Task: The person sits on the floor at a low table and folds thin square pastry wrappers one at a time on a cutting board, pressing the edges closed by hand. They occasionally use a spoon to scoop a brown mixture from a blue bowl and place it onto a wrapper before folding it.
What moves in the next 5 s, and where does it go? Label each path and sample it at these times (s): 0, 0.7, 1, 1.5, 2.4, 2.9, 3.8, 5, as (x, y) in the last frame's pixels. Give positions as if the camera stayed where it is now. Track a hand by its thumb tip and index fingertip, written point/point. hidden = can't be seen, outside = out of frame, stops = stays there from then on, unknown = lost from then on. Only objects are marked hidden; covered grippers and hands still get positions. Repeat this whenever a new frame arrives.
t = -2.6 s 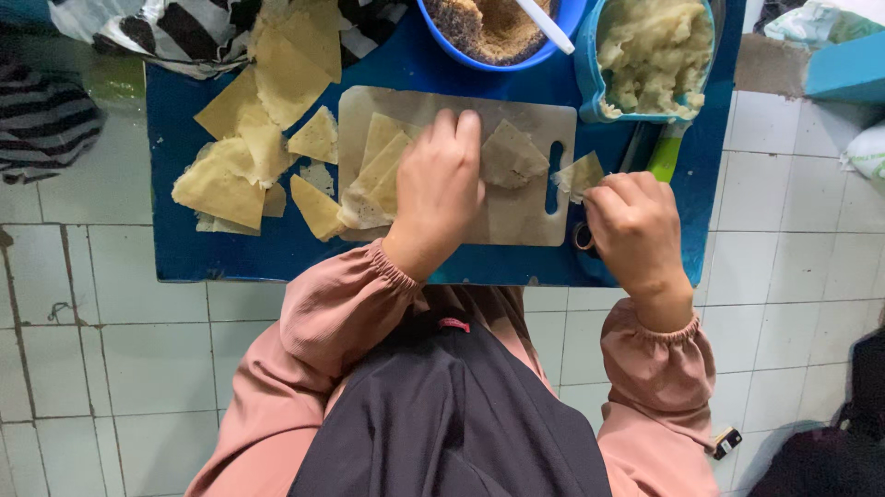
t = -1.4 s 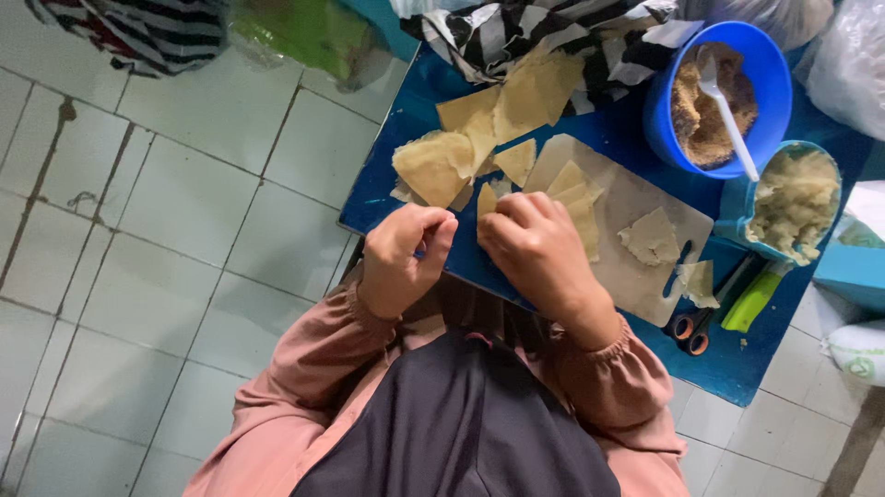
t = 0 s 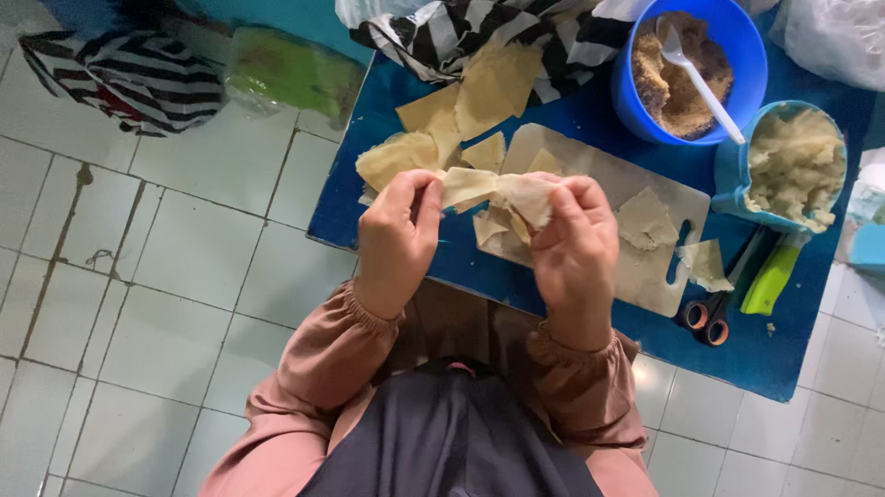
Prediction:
white plastic spoon: (698, 83) (698, 83) (698, 83) (698, 83) (698, 83) (698, 83) (698, 83) (757, 119)
thin torn pastry strip: (514, 193) (538, 283) (590, 275) (648, 256) (645, 244) hidden hidden hidden
left hand: (435, 186)/(434, 181) (536, 302)/(547, 300) (598, 288)/(611, 287) (630, 247)/(629, 245) (605, 240)/(605, 226) (605, 259)/(623, 231) (596, 238)/(608, 221) (611, 231)/(617, 217)
right hand: (562, 193)/(558, 188) (538, 344)/(543, 328) (626, 310)/(625, 287) (659, 249)/(665, 246) (728, 232)/(755, 224) (675, 245)/(645, 199) (694, 253)/(666, 215) (811, 114)/(801, 113)

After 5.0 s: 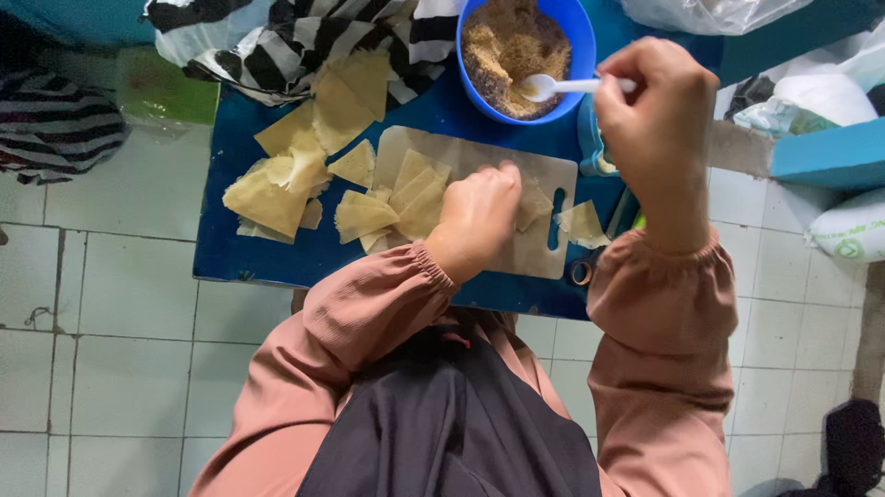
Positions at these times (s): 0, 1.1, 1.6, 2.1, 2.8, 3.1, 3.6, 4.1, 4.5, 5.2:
white plastic spoon: (574, 87) (577, 87) (613, 150) (540, 231) (534, 74) stops
left hand: (498, 202)/(500, 188) (498, 204)/(497, 182) (493, 207)/(497, 180) (496, 205)/(496, 187) (503, 214)/(510, 201) (494, 214)/(503, 201) (500, 217)/(501, 206) (504, 215)/(514, 205) (495, 225)/(503, 215) (504, 205)/(500, 202)
right hand: (616, 76)/(610, 76) (624, 57)/(593, 77) (679, 142)/(650, 150) (553, 266)/(556, 255) (586, 87)/(591, 68) (547, 214)/(556, 213) (546, 210)/(539, 201) (537, 224)/(528, 204) (528, 205)/(535, 205) (526, 216)/(530, 206)

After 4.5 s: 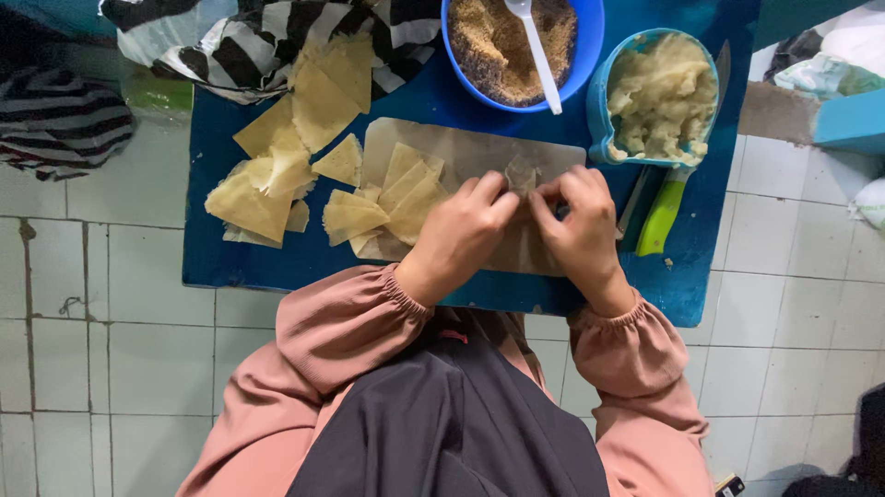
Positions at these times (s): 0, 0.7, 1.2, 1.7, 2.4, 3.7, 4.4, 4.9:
ragged pale pastry wrapper: (521, 186) (523, 187) (523, 180) (522, 176) (528, 179) (516, 151) hidden hidden
left hand: (499, 218)/(507, 207) (508, 195)/(504, 192) (509, 210)/(503, 200) (497, 205)/(503, 200) (508, 183)/(520, 173) (457, 219)/(477, 161) (363, 198)/(357, 177) (403, 179)/(396, 184)
right hand: (535, 195)/(542, 195) (532, 207)/(536, 197) (529, 197)/(536, 189) (538, 206)/(533, 188) (530, 196)/(533, 182) (524, 165)/(527, 142) (676, 66)/(665, 60) (460, 250)/(442, 224)

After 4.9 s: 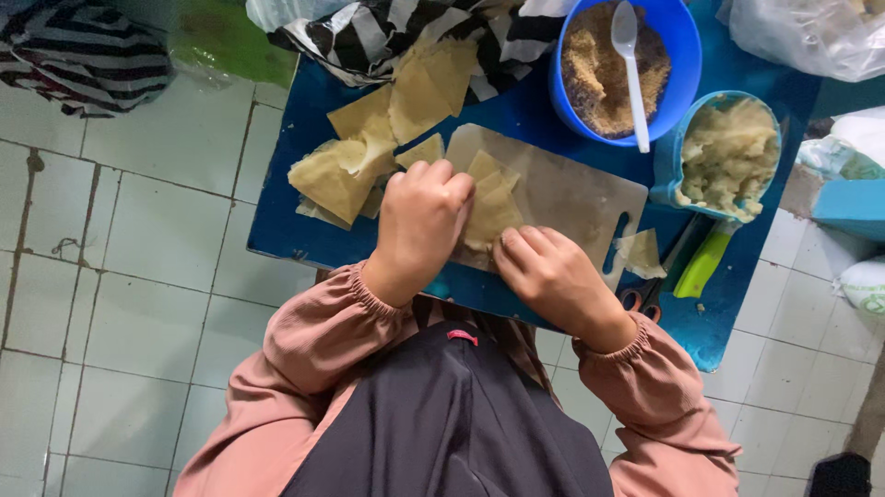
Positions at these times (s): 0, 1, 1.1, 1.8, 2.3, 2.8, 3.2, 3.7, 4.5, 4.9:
fan-shaped yellow pastry wrapper: (492, 218) (485, 213) (485, 212) (526, 211) (539, 273) (576, 229) (565, 236) stops
small thin pastry piece: hidden hidden hidden hidden hidden hidden (431, 232) (443, 228) (530, 278) (530, 305)
left hand: (470, 193)/(464, 196) (398, 206)/(401, 189) (409, 217)/(408, 198) (425, 234)/(430, 220) (520, 272)/(540, 253) (544, 215)/(560, 185) (395, 212)/(391, 199) (394, 214)/(401, 199) (510, 279)/(512, 267) (525, 296)/(540, 287)
right hand: (514, 270)/(501, 243) (485, 251)/(485, 233) (488, 248)/(484, 231) (547, 211)/(545, 209) (575, 297)/(580, 268) (575, 227)/(585, 219) (572, 221)/(578, 220) (460, 238)/(463, 229) (531, 281)/(536, 275) (539, 302)/(545, 292)

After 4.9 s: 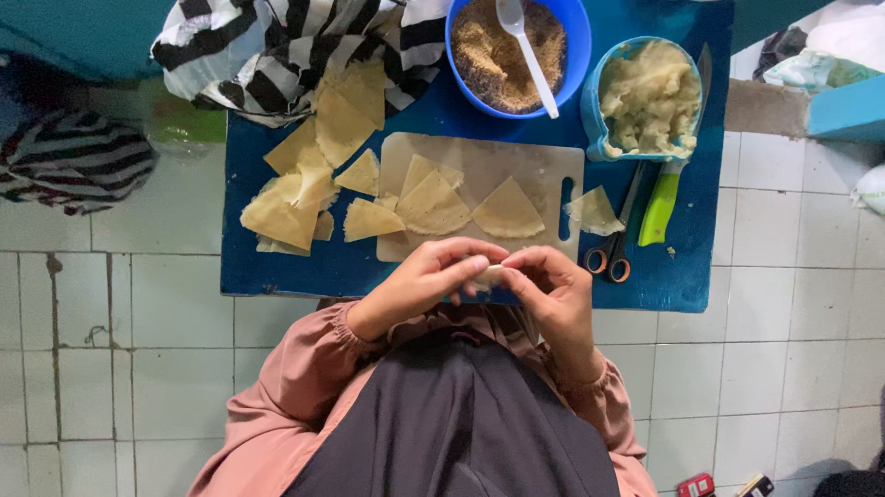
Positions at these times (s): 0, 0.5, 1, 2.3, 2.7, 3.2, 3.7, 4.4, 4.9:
white plastic spoon: (530, 55) (530, 55) (530, 55) (530, 55) (530, 55) (530, 55) (530, 55) (530, 55) (556, 61)
small thin pastry piece: (489, 276) (498, 270) (517, 227) (518, 221) (518, 221) hidden hidden hidden hidden
left hand: (487, 271)/(504, 259) (495, 273)/(488, 257) (499, 215)/(500, 211) (482, 220)/(487, 204) (482, 242)/(499, 219) (487, 245)/(497, 226) (489, 246)/(497, 226) (500, 218)/(484, 203) (492, 211)/(482, 196)
right hand: (506, 273)/(510, 263) (508, 268)/(511, 261) (521, 221)/(528, 215) (657, 162)/(658, 158) (589, 199)/(584, 187) (555, 192)/(550, 178) (563, 203)/(524, 170) (641, 197)/(629, 161) (597, 77)/(600, 72)

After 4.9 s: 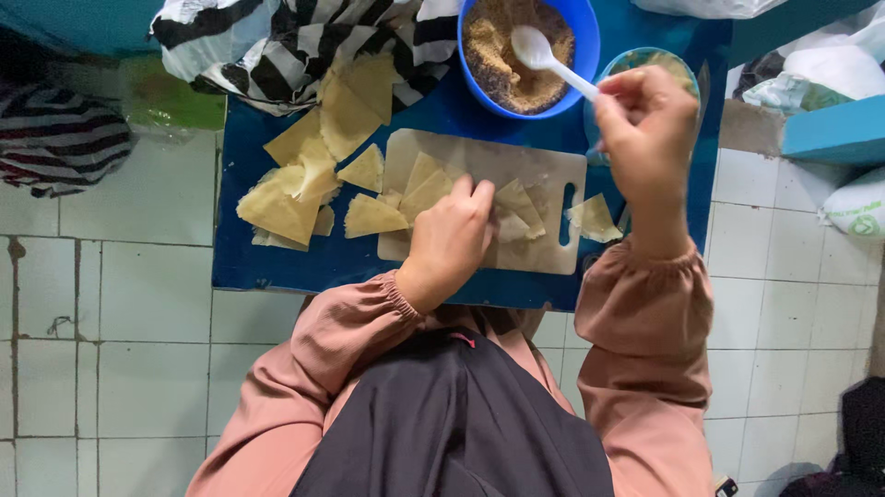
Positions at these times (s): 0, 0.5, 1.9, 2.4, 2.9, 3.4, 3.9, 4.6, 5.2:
white plastic spoon: (563, 72) (588, 76) (530, 242) (570, 51) (542, 77) stops
left hand: (490, 215)/(481, 200) (498, 214)/(497, 203) (490, 222)/(495, 189) (496, 223)/(501, 213) (495, 229)/(498, 224) (497, 228)/(511, 203) (490, 250)/(497, 231) (489, 213)/(490, 210) (481, 212)/(486, 203)
right hand: (600, 89)/(603, 85) (640, 47)/(612, 62) (540, 282)/(542, 273) (584, 58)/(577, 44) (537, 225)/(547, 228) (526, 224)/(534, 210) (524, 224)/(529, 222) (520, 215)/(521, 209) (513, 216)/(522, 208)

